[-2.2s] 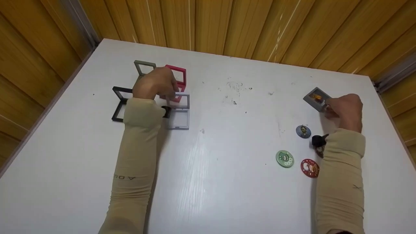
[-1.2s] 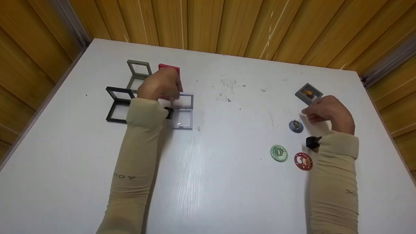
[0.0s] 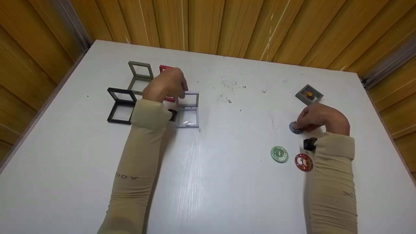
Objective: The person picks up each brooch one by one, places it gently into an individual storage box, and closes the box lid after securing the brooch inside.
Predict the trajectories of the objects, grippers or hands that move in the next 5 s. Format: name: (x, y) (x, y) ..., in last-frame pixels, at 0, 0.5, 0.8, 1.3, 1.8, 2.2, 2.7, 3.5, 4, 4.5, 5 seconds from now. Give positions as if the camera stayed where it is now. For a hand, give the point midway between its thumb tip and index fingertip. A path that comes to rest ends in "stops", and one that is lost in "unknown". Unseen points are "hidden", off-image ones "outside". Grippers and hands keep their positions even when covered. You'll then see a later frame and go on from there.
lavender hinged display box: (188, 110) (188, 110) (189, 110) (192, 109) (195, 108) (197, 108) (201, 109) (206, 108) (210, 108) (212, 108) (216, 109)
round blue brooch: (296, 127) (294, 126) (291, 123) (289, 117) (287, 115) (285, 114) (281, 112) (273, 110) (266, 110) (259, 109) (252, 110)
left hand: (190, 97) (191, 97) (192, 96) (195, 95) (198, 95) (200, 95) (204, 95) (210, 94) (213, 94) (216, 94) (220, 95)
right hand: (299, 128) (300, 126) (299, 122) (297, 116) (294, 114) (292, 113) (288, 112) (280, 110) (274, 108) (267, 108) (260, 109)

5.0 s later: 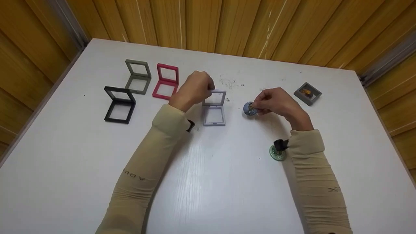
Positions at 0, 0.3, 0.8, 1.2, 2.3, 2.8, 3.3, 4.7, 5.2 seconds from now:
lavender hinged display box: (214, 108) (216, 109) (219, 109) (222, 110) (227, 110) stops
round blue brooch: (250, 109) (246, 110) (241, 111) (238, 112) (232, 114) (231, 115) (229, 116) stops
left hand: (218, 94) (220, 94) (222, 94) (225, 94) (230, 95) stops
right hand: (258, 107) (254, 108) (249, 110) (246, 110) (241, 111) (239, 113) (238, 114) stops

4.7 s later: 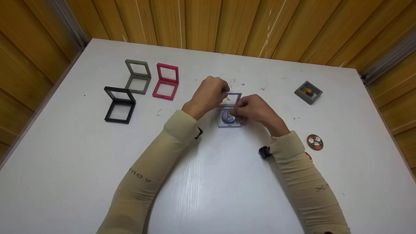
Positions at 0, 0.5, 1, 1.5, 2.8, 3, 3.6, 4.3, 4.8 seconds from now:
left hand: (232, 94) (232, 94) (232, 95) (232, 95) (233, 104) (232, 106) (232, 110) (232, 114) (226, 103)

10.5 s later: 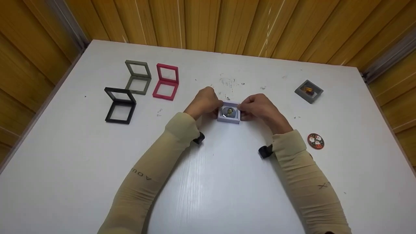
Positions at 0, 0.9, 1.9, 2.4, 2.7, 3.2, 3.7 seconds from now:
lavender hinged display box: (229, 112) (229, 113) (230, 111) (231, 109) (233, 107) (235, 107) (241, 104)
round blue brooch: (229, 112) (229, 112) (230, 111) (231, 109) (233, 108) (235, 107) (241, 104)
left hand: (223, 108) (223, 108) (224, 107) (223, 99) (218, 88) (208, 69) (190, 64)
right hand: (242, 111) (242, 111) (244, 109) (245, 107) (247, 106) (248, 104) (254, 102)

